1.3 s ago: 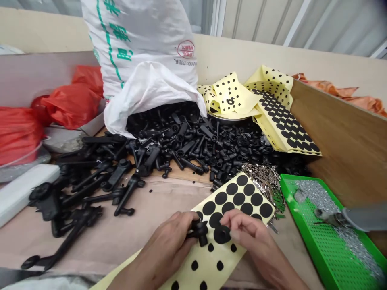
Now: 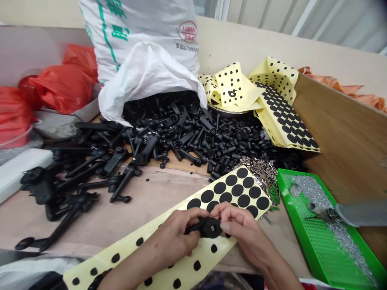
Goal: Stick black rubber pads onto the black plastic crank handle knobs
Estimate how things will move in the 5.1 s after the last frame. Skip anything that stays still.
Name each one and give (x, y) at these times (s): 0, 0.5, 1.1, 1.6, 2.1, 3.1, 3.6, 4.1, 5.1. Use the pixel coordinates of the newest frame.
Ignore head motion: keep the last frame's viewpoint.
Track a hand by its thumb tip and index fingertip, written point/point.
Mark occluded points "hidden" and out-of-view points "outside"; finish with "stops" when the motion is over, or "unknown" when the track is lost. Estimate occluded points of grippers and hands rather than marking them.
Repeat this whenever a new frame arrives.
black plastic crank handle: (200, 227) (199, 229) (199, 231) (199, 230) (196, 227) (180, 233) (143, 283) hidden hidden
round black rubber pad: (212, 228) (211, 228) (209, 229) (209, 230) (208, 228) (193, 222) (156, 278) hidden hidden
round black rubber pad: hidden hidden hidden hidden hidden (182, 215) (182, 215) (182, 215) (191, 207)
left hand: (195, 240)/(213, 221) (197, 230)/(214, 227) (202, 221)/(215, 228) (204, 222)/(214, 227) (203, 228)/(209, 220) (185, 234)/(197, 215) unknown
right hand: (222, 226)/(226, 229) (219, 226)/(225, 231) (217, 226)/(223, 231) (216, 227)/(221, 231) (217, 224)/(218, 233) (206, 221)/(197, 211) (161, 259)/(147, 267) (194, 210)/(187, 213) (204, 204)/(202, 213)

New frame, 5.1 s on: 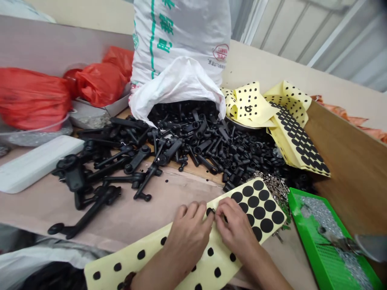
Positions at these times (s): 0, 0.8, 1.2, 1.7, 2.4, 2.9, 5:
black plastic crank handle: (146, 182) (156, 169) (196, 206) (198, 223) (202, 222) (205, 223) hidden
round black rubber pad: (211, 213) (213, 223) (226, 218) (228, 219) (219, 221) (217, 223) hidden
yellow backing sheet of black pads: (190, 246) (213, 240) (213, 240) (213, 240) (213, 240) (213, 240) (205, 253)
left hand: (205, 221)/(212, 215) (157, 172)/(159, 165) (189, 211)/(204, 206) (197, 229)/(208, 221) (206, 225)/(215, 215) (210, 215)/(216, 214) (55, 264)/(63, 248)
right hand: (223, 213)/(222, 221) (221, 222)/(226, 228) (233, 216)/(236, 221) (236, 217)/(239, 223) (227, 221)/(230, 226) (225, 221)/(228, 228) (231, 211)/(228, 208)

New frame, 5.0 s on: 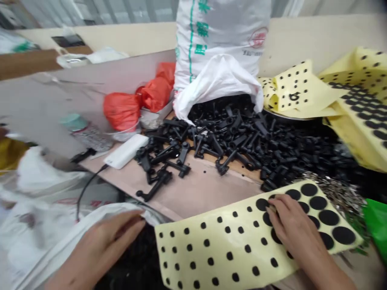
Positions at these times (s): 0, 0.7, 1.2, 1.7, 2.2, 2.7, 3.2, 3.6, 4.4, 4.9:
black plastic crank handle: (155, 187) (224, 213) (240, 208) (240, 208) (244, 209) (232, 215) (227, 208) (227, 203) (239, 206) (244, 210)
round black rubber pad: (262, 205) (262, 205) (262, 205) (267, 212) (270, 215) (266, 233) (264, 237) (250, 233) (267, 217) (260, 216)
left hand: (139, 213)/(142, 206) (218, 217)/(222, 212) (234, 214)/(240, 207) (236, 213)/(239, 206) (250, 214)/(252, 201) (236, 221)/(243, 208) (229, 211)/(237, 202) (233, 206)/(230, 185) (243, 210)/(246, 196) (245, 208)/(252, 203)
right hand: (270, 208)/(266, 204) (271, 203)/(267, 205) (270, 210)/(265, 215) (275, 223)/(276, 228) (289, 222)/(289, 227) (281, 234)/(285, 241) (281, 246)/(285, 249) (262, 243)/(265, 246) (284, 222)/(287, 228) (275, 219)/(279, 226)

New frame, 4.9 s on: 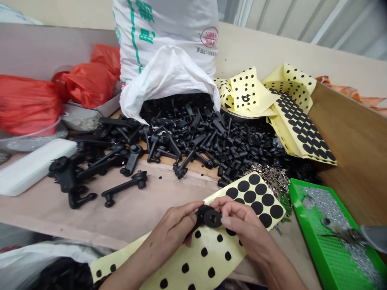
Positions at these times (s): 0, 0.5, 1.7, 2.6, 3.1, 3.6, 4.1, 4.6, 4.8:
black plastic crank handle: (198, 216) (197, 217) (199, 211) (202, 199) (194, 202) (184, 205) (197, 200) (194, 204) (195, 206)
round black rubber pad: (212, 218) (210, 218) (221, 213) hidden hidden (205, 223) (214, 211) (213, 218) (214, 220)
left hand: (198, 214)/(208, 205) (197, 218)/(210, 211) (199, 212)/(205, 196) (202, 206)/(204, 196) unknown
right hand: (223, 220)/(227, 225) (217, 228)/(223, 234) (231, 217)/(230, 221) unknown

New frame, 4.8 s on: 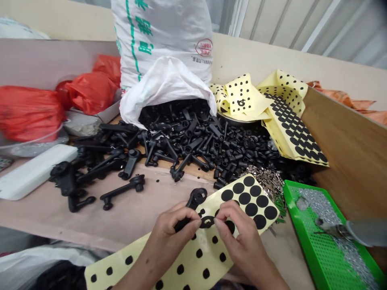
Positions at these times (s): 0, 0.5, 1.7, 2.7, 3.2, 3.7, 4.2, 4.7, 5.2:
black plastic crank handle: (190, 208) (194, 212) (199, 227) (196, 223) (181, 237) hidden hidden hidden hidden
black plastic crank handle: (122, 189) (122, 189) (122, 189) (122, 189) (122, 189) (122, 189) (122, 189) (122, 189) (162, 194)
round black rubber pad: (207, 222) (207, 226) (211, 223) (211, 220) (192, 233) hidden hidden hidden hidden
round black rubber pad: hidden hidden hidden hidden (222, 217) (222, 217) (222, 217) (218, 220) (225, 231)
yellow backing sheet of black pads: (192, 247) (192, 247) (192, 247) (192, 247) (192, 247) (192, 247) (192, 247) (183, 243) (193, 242)
left hand: (199, 218)/(199, 229) (196, 214)/(196, 199) (204, 216)/(216, 218) (204, 222)/(207, 216) (186, 234)/(195, 221) unknown
right hand: (220, 219)/(219, 228) (222, 233)/(220, 245) (222, 223)/(226, 231) (218, 221)/(220, 232) (199, 246)/(192, 238) (229, 212)/(224, 214) (233, 215)/(225, 212) (227, 226)/(225, 235) (228, 224)/(230, 231)

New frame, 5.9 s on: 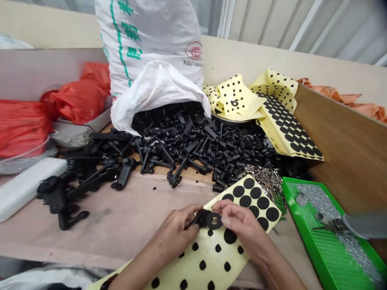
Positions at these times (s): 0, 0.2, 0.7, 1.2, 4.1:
black plastic crank handle: (196, 220) (197, 220) (201, 223) (200, 227) hidden
left hand: (195, 226)/(205, 211) (202, 227)/(208, 211) (199, 224)/(210, 215) (204, 218)/(213, 224) (114, 133)/(107, 125)

